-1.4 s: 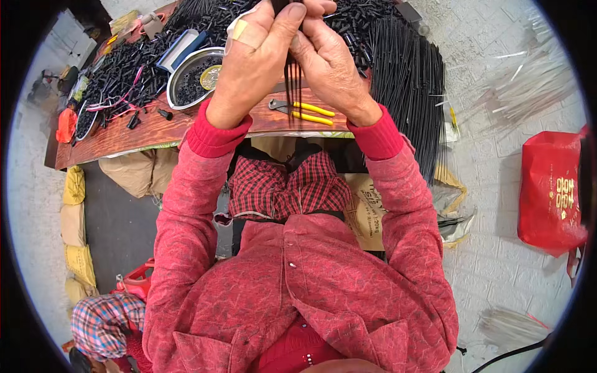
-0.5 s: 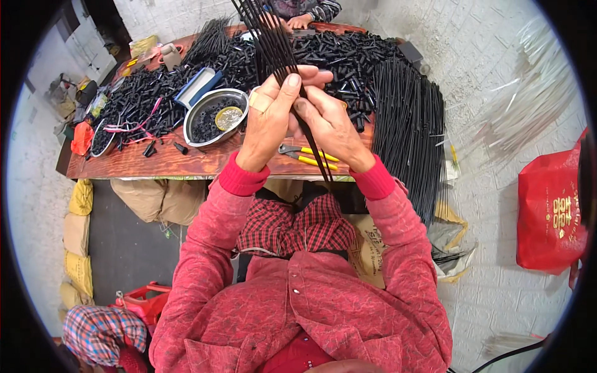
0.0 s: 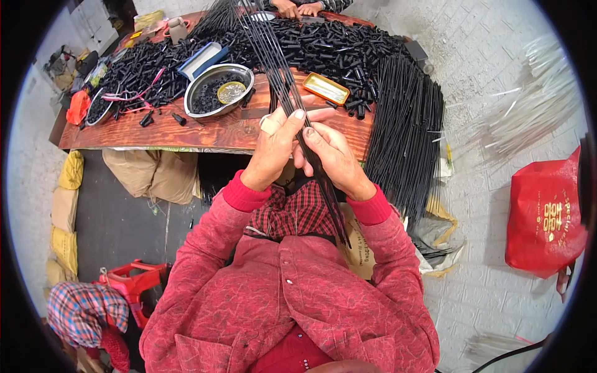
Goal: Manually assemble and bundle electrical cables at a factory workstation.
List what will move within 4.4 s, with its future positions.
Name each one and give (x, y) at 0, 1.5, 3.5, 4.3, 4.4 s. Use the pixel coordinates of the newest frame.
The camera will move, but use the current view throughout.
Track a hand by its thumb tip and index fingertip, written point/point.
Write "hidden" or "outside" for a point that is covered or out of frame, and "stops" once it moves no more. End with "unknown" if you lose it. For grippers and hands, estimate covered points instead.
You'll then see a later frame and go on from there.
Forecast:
bundle of thin black rods: (298, 117) (290, 132) (296, 131) (302, 149) (300, 145)
left hand: (300, 108)/(311, 97) (288, 120)/(296, 114) (299, 123)/(303, 117) (300, 134)/(310, 106) (304, 139)/(316, 109)
right hand: (305, 130)/(292, 142) (300, 147)/(286, 152) (294, 150)/(283, 161) (309, 150)/(290, 170) (309, 149)/(290, 165)

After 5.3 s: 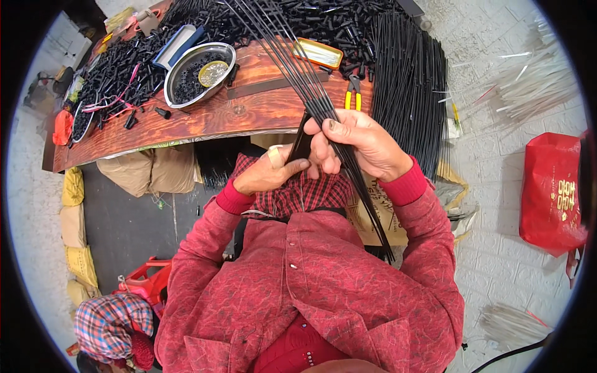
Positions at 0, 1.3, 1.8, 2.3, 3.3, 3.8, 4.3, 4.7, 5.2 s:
bundle of thin black rods: (326, 119) (266, 109) (277, 120) (266, 122) (280, 111) stops
left hand: (311, 165)/(317, 158) (277, 80)/(283, 75) (260, 103)/(286, 88) (285, 130)/(295, 108) (287, 136)/(292, 106) (276, 101)/(284, 80) (275, 102)/(281, 91) (274, 103)/(282, 93) (279, 97)/(286, 85)
right hand: (327, 119)/(307, 130) (278, 147)/(274, 148) (283, 155)/(280, 157) (277, 153)/(275, 152) (270, 120)/(269, 102) (269, 119)/(273, 111) (268, 124)/(279, 113) (264, 125)/(279, 114) (267, 128)/(286, 117)

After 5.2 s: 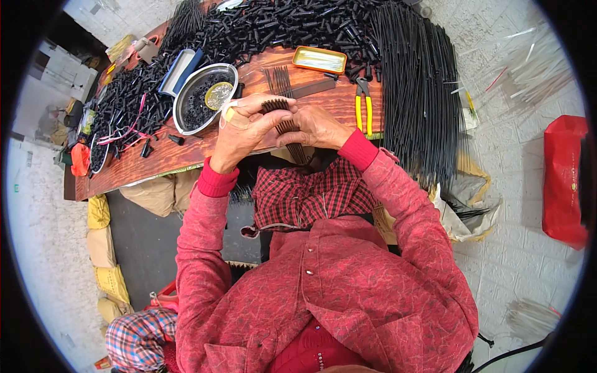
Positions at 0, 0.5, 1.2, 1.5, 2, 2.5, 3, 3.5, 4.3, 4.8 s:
thin silver wire: hidden hidden hidden hidden (291, 88) (286, 91) (285, 95) (282, 99) (268, 99) (260, 114)
left hand: (284, 117)/(289, 102) (283, 116)/(288, 108) (277, 113)/(282, 103) (278, 111)/(282, 101) (285, 106)/(286, 97) (287, 107)/(286, 97) (288, 110)/(288, 101) (291, 115)/(291, 105) (307, 128)/(309, 118) (304, 148)/(303, 116)
right hand: (279, 145)/(298, 130) (282, 145)/(296, 130) (317, 60)/(319, 60) (315, 53)/(319, 52) (312, 90)/(294, 85) (315, 93)/(295, 87) (314, 96)/(295, 90) (304, 93)/(296, 87) (280, 100)/(277, 93) (273, 112)/(272, 106)

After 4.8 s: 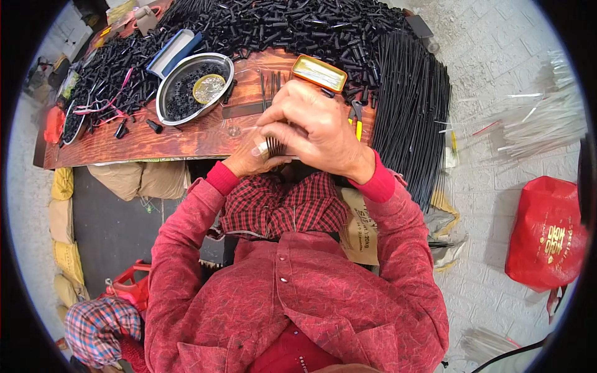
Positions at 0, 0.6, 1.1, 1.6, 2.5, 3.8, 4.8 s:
bundle of thin black rods: (274, 145) (271, 91) (272, 142) (274, 140) hidden (278, 139) hidden
thin silver wire: (257, 128) (242, 146) (262, 137) (271, 144) hidden (287, 139) hidden
left hand: (286, 161)/(292, 129) (287, 147)/(290, 117) (287, 163)/(286, 122) (286, 166)/(288, 125) unknown
right hand: (271, 128)/(271, 122) (257, 160)/(255, 137) (311, 63)/(310, 59) (317, 73)/(320, 73) (289, 74)/(285, 72) (286, 71)/(285, 71) (284, 72)/(281, 69)

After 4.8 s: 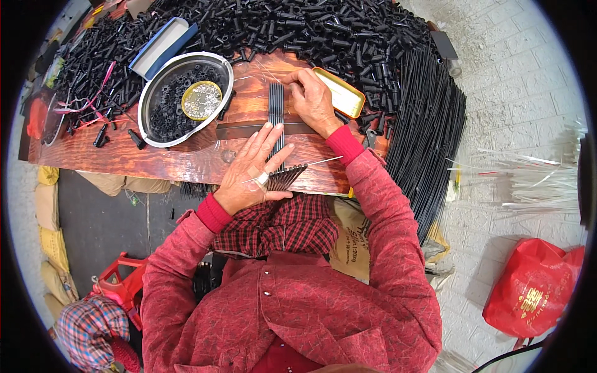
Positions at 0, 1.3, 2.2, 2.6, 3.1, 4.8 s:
bundle of thin black rods: hidden hidden (279, 171) (279, 171) (279, 171) (269, 196)
thin silver wire: hidden hidden (297, 171) (298, 171) (299, 172) (268, 212)
right hand: (293, 84)/(289, 80) (291, 82)/(286, 79) (292, 83)/(285, 80) (287, 82)/(281, 81) (286, 83)/(276, 79) (266, 240)/(260, 222)

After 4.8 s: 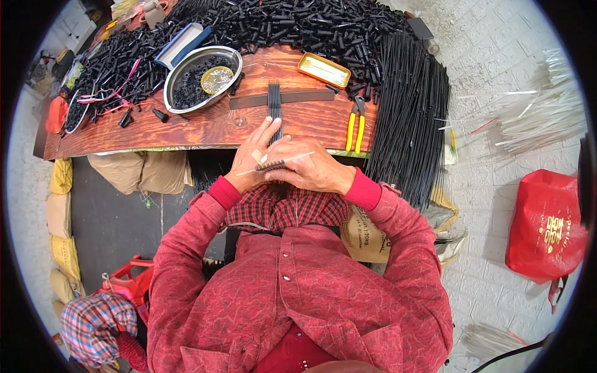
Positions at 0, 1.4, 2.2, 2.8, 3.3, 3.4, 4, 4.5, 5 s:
bundle of thin black rods: (274, 149) (274, 157) (276, 163) (274, 163) (274, 164) (274, 164) (274, 166) hidden hidden
thin silver wire: (274, 164) (276, 192) (290, 223) (284, 226) (284, 229) (284, 229) (284, 233) hidden hidden
left hand: (283, 166)/(287, 136) (286, 174)/(286, 137) (288, 179)/(287, 139) (287, 179)/(286, 140) unknown
right hand: (272, 180)/(266, 161) (294, 151)/(287, 135) (322, 65)/(326, 66) (298, 82)/(294, 81) (290, 82)/(282, 82) (291, 82)/(283, 82) (288, 84)/(282, 84) stops

